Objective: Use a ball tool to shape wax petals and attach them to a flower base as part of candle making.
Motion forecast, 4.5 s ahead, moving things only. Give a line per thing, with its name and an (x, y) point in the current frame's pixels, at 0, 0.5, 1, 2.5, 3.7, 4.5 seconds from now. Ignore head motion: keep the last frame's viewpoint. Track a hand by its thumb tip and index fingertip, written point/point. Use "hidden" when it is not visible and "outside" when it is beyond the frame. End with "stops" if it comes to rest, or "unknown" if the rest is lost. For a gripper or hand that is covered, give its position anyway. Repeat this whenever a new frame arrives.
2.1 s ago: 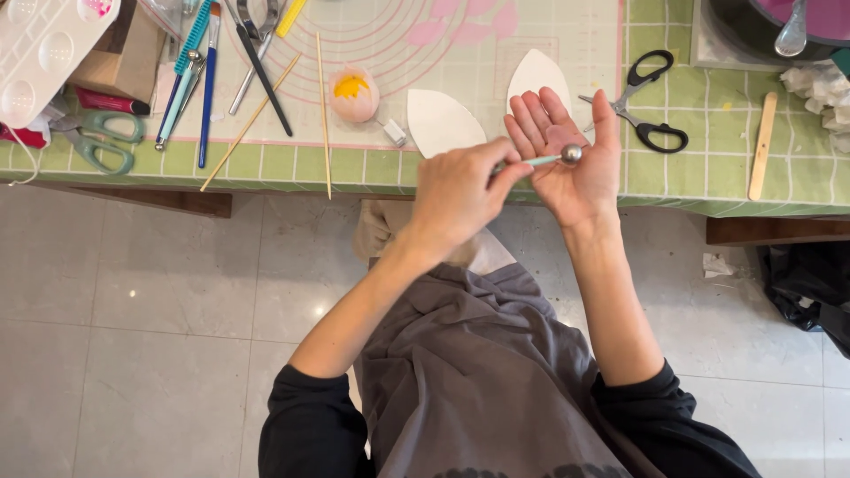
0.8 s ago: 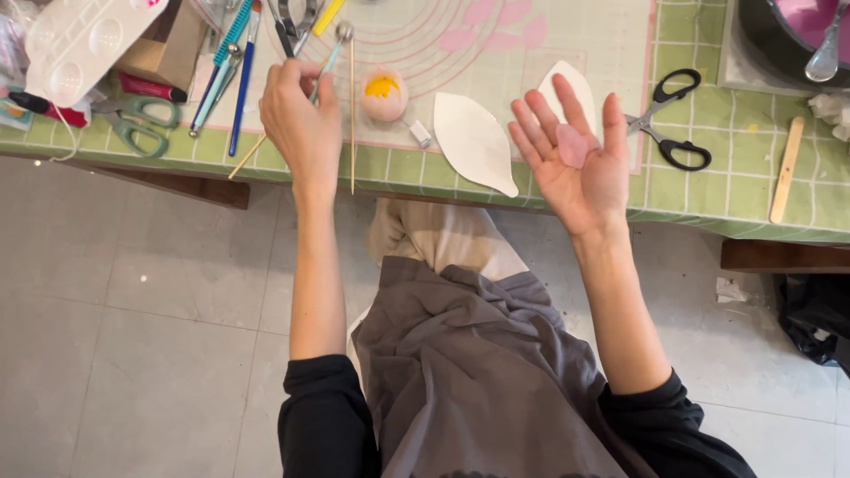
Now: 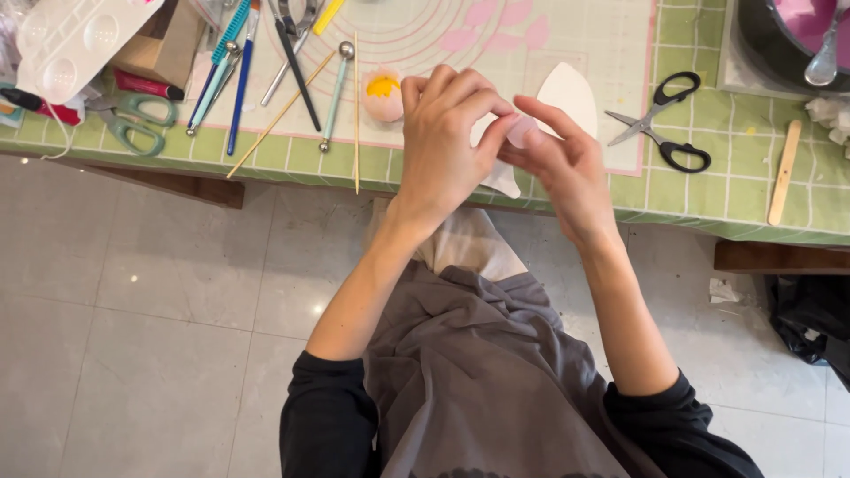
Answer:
pink wax petal: (522, 131) (523, 140) (513, 145) (356, 123) (409, 71) (466, 43)
pink flower bud with yellow center: (384, 96) (384, 96) (384, 96) (384, 96) (417, 111) (461, 76)
left hand: (516, 120)/(504, 114) (509, 136)/(516, 118) (504, 143)/(510, 118) (335, 117)/(338, 107) (389, 58)/(397, 53) (455, 24)/(459, 28)
right hand: (553, 119)/(517, 96) (537, 141)/(517, 138) (526, 145)/(506, 144) (409, 136)/(420, 95) (404, 149)/(427, 73) (445, 114)/(478, 45)

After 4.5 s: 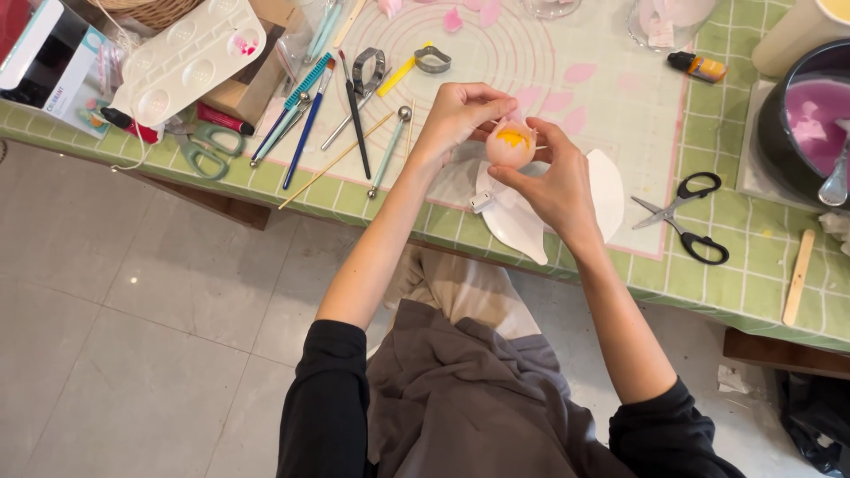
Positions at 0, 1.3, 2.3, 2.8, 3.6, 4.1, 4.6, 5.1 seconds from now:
pink wax petal: (515, 116) (492, 45) (492, 45) (492, 45) hidden hidden hidden hidden
pink flower bud with yellow center: (511, 145) (434, 127) (450, 125) stops
pink wax petal: (579, 73) (579, 73) hidden hidden (613, 212) stops
white leaf-shaped veiner mold half: (511, 212) (511, 212) (511, 212) (511, 212) (511, 212) (511, 212) (511, 212) (520, 194)
left hand: (511, 100)/(512, 104) (477, 12)/(478, 8) (586, 66)/(597, 54) (593, 70)/(597, 65) (609, 196)/(613, 178) (613, 204)/(615, 188) (567, 145)/(564, 143) (500, 174)/(495, 148)
right hand: (492, 175)/(529, 121) (427, 162)/(447, 105) (600, 272)/(619, 221) (599, 267)/(619, 218) (654, 230)/(653, 212) (606, 253)/(608, 238) (606, 258)/(605, 241) (540, 256)/(548, 223)

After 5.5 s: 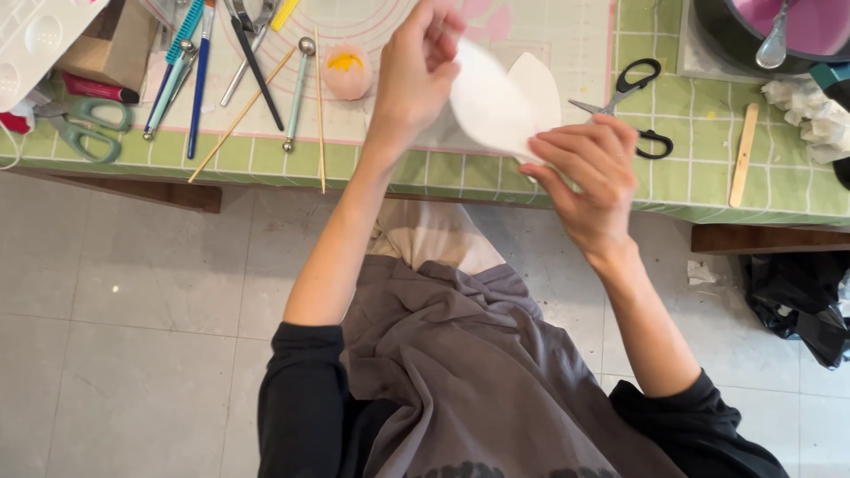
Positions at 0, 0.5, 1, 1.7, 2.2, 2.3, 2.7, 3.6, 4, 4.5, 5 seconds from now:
white leaf-shaped veiner mold half: (493, 102) (533, 103) (529, 103) (539, 108) (529, 115) (532, 113) (541, 110) (539, 105) (536, 98) stops
white leaf-shaped veiner mold half: (538, 101) (538, 101) (538, 101) hidden hidden hidden hidden hidden hidden hidden (541, 143)
left hand: (455, 69)/(457, 37) (513, 61)/(509, 21) (517, 60)/(511, 18) (527, 116)/(530, 114) (528, 181)/(535, 159) (528, 165)/(528, 157) (530, 163)/(533, 158) (534, 161)/(531, 150) (539, 148)/(545, 139) (550, 162)/(547, 129) (554, 161)/(545, 132)
right hand: (520, 167)/(529, 147) (533, 176)/(545, 164) (530, 176)/(543, 166) (556, 178)/(553, 154) (552, 164)/(549, 153) (553, 164)/(548, 151) (559, 160)/(554, 145) (552, 153)/(551, 138) (557, 154)/(561, 134) (556, 143)/(556, 127) (557, 141)/(560, 127)

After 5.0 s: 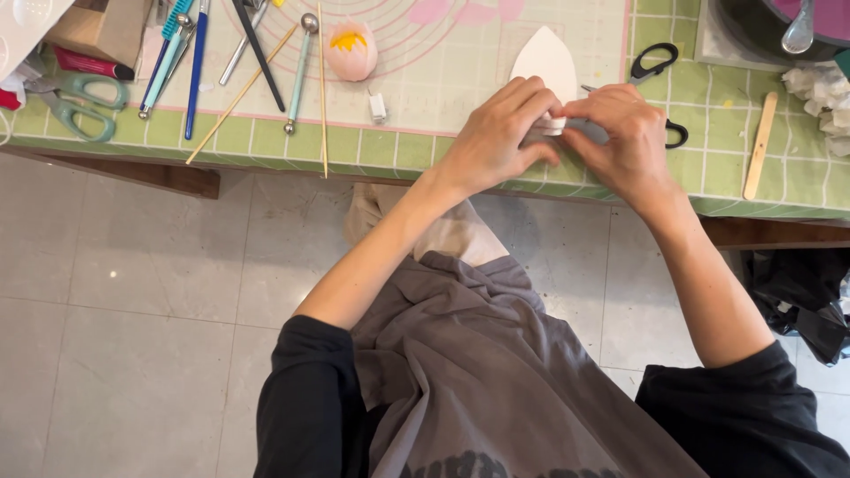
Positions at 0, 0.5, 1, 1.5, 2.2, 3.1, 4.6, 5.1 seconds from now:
white leaf-shaped veiner mold half: (546, 74) (545, 72) (546, 75) (545, 77) (540, 81) (537, 79) (534, 88) (539, 98)
left hand: (560, 149)/(551, 118) (547, 115)/(551, 87) (531, 131)/(540, 94) (528, 108)/(537, 101) (535, 119)/(538, 101) (534, 110)/(545, 90) (538, 120)/(539, 112) (532, 151)/(540, 106)
right hand: (564, 128)/(567, 114) (552, 139)/(562, 100) (575, 116)/(565, 97) (573, 117)/(567, 101) (572, 121)/(567, 98) (570, 113)/(562, 91) (550, 131)/(561, 114) (564, 146)/(553, 150)

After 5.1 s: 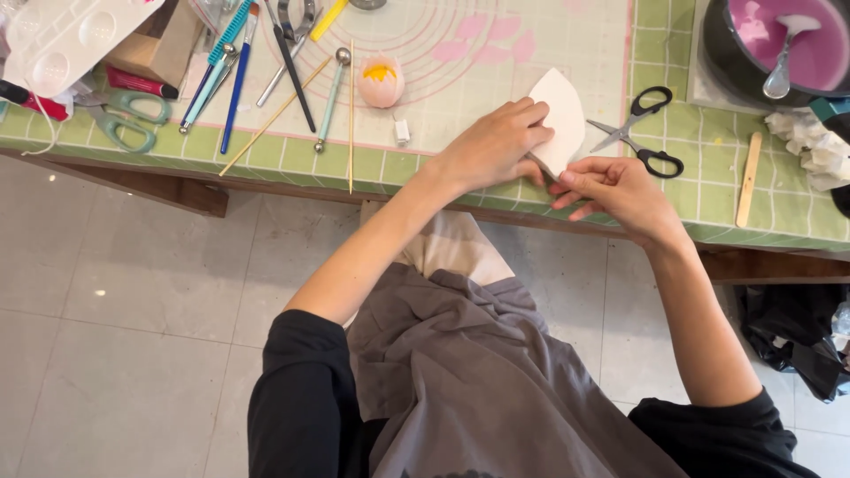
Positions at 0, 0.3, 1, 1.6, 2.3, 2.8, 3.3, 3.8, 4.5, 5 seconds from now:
mint-handled metal ball tool: (332, 100) (332, 100) (332, 100) (332, 100) (332, 100) (330, 102) (412, 87) (518, 144) (518, 134) (508, 137)
pink wax petal: hidden hidden (555, 145) (554, 138) (542, 133) (547, 130) (556, 136) (552, 140) stops
white leaf-shaped veiner mold half: (556, 119) (561, 117) (484, 142) (478, 146) stops
white leaf-shaped veiner mold half: (555, 149) (552, 151) (553, 119) (551, 115) (553, 96) stops
left hand: (537, 175)/(546, 134) (540, 149)/(541, 137) (477, 214)/(472, 181) (552, 161)/(552, 151) (541, 154)/(539, 132) (333, 103)/(321, 99) (408, 97)/(412, 95) (519, 150)/(507, 142) (514, 140)/(500, 143) (507, 139)/(485, 147)
right hand: (567, 171)/(556, 176) (568, 173)/(556, 175) (565, 178)/(561, 167) (559, 176)/(553, 167) (603, 100)/(516, 87) (579, 87)/(540, 60) (585, 97)/(544, 60) (609, 93)/(531, 76) (614, 89)/(533, 81) (613, 89)/(537, 91)

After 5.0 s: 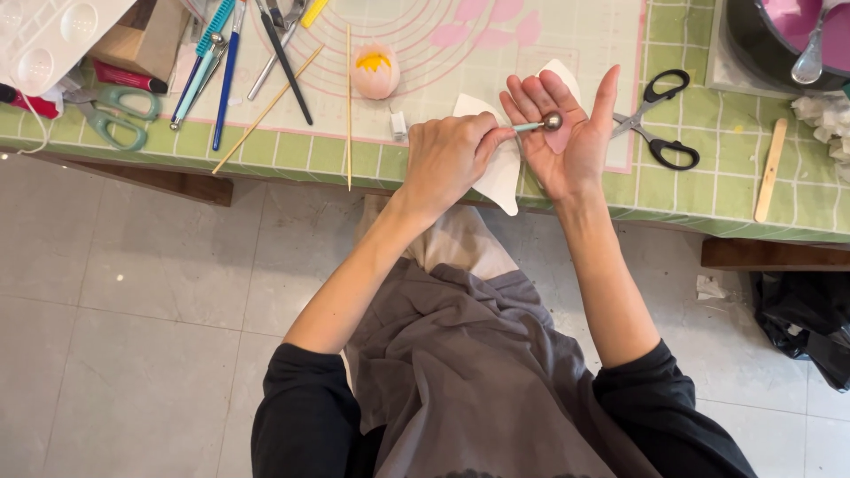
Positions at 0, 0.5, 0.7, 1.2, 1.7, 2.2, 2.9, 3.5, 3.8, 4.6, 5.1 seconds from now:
mint-handled metal ball tool: (513, 129) (506, 121) (508, 137) (507, 122) (511, 148) (512, 154) (525, 135) (481, 100) (310, 94) (297, 121) (297, 121)
pink flower bud with yellow center: (375, 72) (375, 72) (375, 72) (375, 72) (375, 72) (375, 72) (375, 72) (375, 72) (359, 69) (352, 69) (352, 69)
pink wax petal: (558, 134) (557, 131) (555, 128) (557, 130) (555, 126) (558, 129) (561, 128) (560, 124) (552, 128) (497, 155) (488, 145)
left hand: (512, 131)/(488, 139) (500, 127)/(488, 122) (507, 141)/(485, 140) (496, 119)/(485, 135) (513, 153)/(492, 154) (510, 158)/(493, 162) (526, 136)/(509, 138) (477, 102)/(478, 115) (320, 94)/(303, 100) (438, 125)/(430, 110) (490, 134)/(481, 135)
right hand: (627, 74)/(545, 77) (625, 72)/(539, 73) (626, 72)/(538, 63) (624, 71)/(545, 67) (632, 75)/(540, 57) (631, 77)/(541, 57) (648, 78)/(529, 57) (642, 73)/(534, 53) (647, 77)/(538, 30) (570, 86)/(461, 70) (517, 121)/(476, 121)

